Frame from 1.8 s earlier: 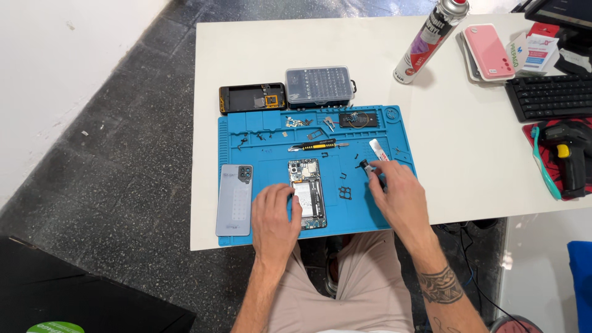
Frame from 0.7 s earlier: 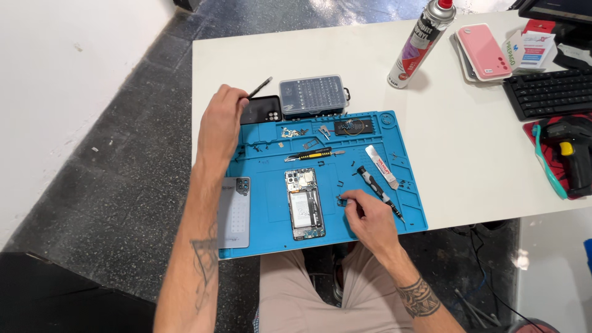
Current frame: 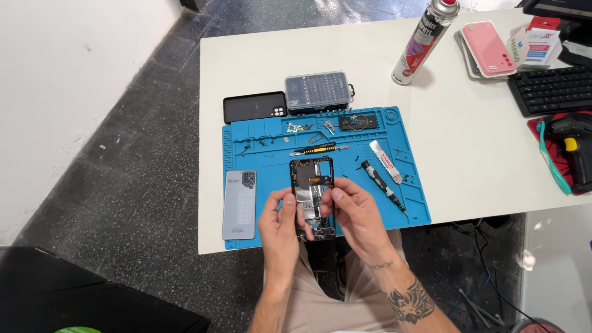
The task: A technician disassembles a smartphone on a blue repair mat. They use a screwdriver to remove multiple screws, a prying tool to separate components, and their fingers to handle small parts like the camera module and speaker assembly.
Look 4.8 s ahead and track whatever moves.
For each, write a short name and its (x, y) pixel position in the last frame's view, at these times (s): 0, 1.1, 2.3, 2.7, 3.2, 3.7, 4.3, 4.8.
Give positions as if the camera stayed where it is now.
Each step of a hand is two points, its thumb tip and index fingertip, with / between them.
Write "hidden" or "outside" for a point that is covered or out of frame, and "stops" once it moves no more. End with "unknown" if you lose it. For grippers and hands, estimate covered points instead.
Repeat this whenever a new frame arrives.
black phone midframe with orange coil: (313, 198) (291, 203) (280, 200) (278, 205) (278, 201) (275, 198) stops
black and silver screwdriver: (384, 188) (384, 188) (384, 188) (384, 188) (372, 187) stops
left hand: (290, 197)/(299, 196) (272, 194)/(276, 189) (225, 314)/(257, 291) (299, 214)/(270, 191) (293, 205)/(259, 182) (284, 207)/(251, 186) stops
right hand: (335, 192)/(329, 183) (417, 315)/(417, 322) (584, 289)/(527, 243) (379, 197)/(385, 183) (362, 176)/(368, 174) (381, 255)/(380, 271) outside/(409, 332) unknown

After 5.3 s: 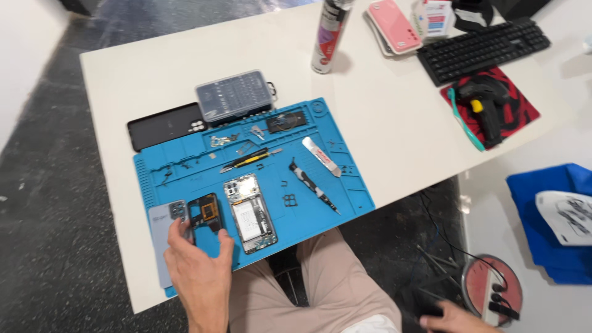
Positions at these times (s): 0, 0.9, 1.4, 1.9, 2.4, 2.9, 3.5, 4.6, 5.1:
black smartphone with working screen: (424, 307) (403, 117) (402, 113) (403, 113) (401, 115) (403, 112) (404, 123) (396, 134) (390, 136)
left hand: (223, 235)/(180, 223) (226, 233)/(185, 223) (227, 232)/(187, 221) (229, 231)/(189, 221) (228, 231)/(189, 222) (229, 232)/(190, 222) stops
right hand: (436, 325)/(436, 305) (398, 129)/(390, 111) (397, 143)/(394, 106) (405, 137)/(394, 106) (399, 134)/(392, 107) (408, 131)/(397, 105) (407, 154)/(397, 115) (403, 163)/(389, 124) (397, 165)/(384, 128)

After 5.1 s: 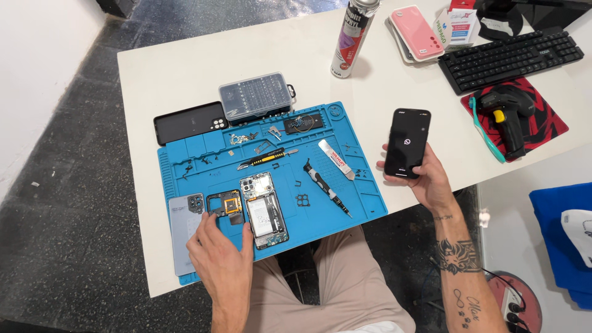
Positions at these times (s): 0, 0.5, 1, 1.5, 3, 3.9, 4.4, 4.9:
black smartphone with working screen: (407, 143) (406, 146) (407, 144) (408, 145) (435, 109) (439, 124) (456, 126) (455, 128)
right hand: (412, 172)/(401, 135) (411, 160)/(398, 139) (412, 159)/(399, 139) (424, 147)/(399, 138) (439, 141)/(428, 104) (441, 140)/(435, 113) (448, 144)/(451, 115) (444, 147)/(451, 117)

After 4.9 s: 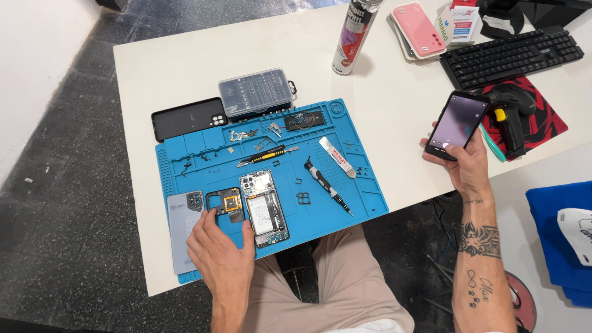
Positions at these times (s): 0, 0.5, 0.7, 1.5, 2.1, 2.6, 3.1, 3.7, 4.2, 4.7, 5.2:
black smartphone with working screen: (457, 126) (453, 126) (453, 125) (450, 125) (459, 123) (482, 98) (494, 65) (469, 85) (469, 88) (476, 90) (475, 92)
right hand: (445, 145)/(453, 115) (442, 145)/(451, 116) (443, 146)/(450, 118) (439, 147)/(450, 122) (458, 135)/(457, 110) (462, 119)/(465, 100) (472, 96)/(481, 60) (449, 112)/(459, 79) (452, 110)/(462, 78) (457, 114)/(467, 82) (454, 116)/(464, 87)

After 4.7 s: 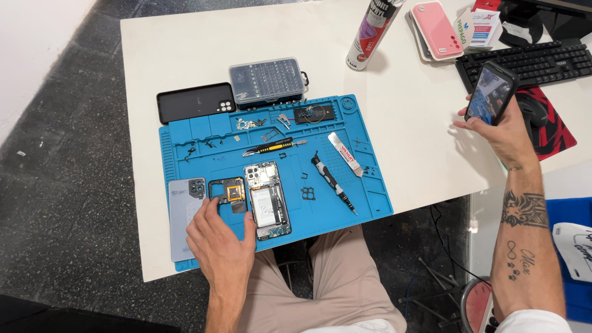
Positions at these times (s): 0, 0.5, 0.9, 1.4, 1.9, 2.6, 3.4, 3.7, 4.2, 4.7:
black smartphone with working screen: (491, 96) (490, 98) (490, 100) (490, 101) (483, 106) (489, 100) (498, 96) (491, 102) (444, 148) (462, 143)
right hand: (469, 119)/(482, 88) (466, 121)/(479, 92) (465, 123)/(477, 98) (464, 124)/(477, 99) (455, 129)/(456, 110) (457, 121)/(462, 101) (459, 116)/(484, 80) (454, 124)/(476, 86) (439, 150)/(426, 144) (509, 133)/(474, 135)

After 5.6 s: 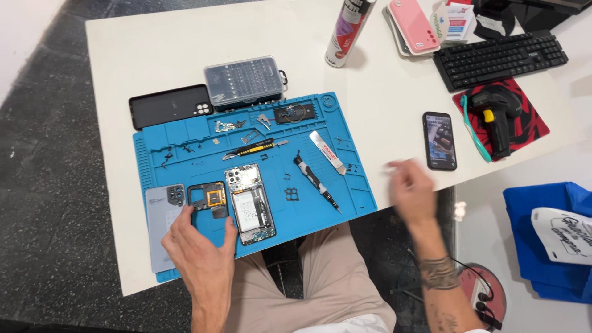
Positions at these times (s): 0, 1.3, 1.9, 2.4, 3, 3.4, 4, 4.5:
black phone midframe with orange coil: (211, 217) (212, 216) (211, 216) (211, 216) (209, 216) (197, 229) (200, 228) (200, 223)
left hand: (229, 221)/(188, 209) (230, 219)/(194, 208) (229, 218)/(194, 208) (230, 218)/(194, 208) (222, 222)/(182, 207) (190, 236)/(174, 212) (188, 234)/(183, 209) (196, 231)/(176, 210)
right hand: (400, 173)/(388, 167) (480, 154)/(463, 156) (471, 161)/(454, 158) (475, 162)/(458, 162) (472, 161)/(455, 161) (472, 162)/(454, 162) (455, 139)/(457, 139) (424, 143)/(456, 131)

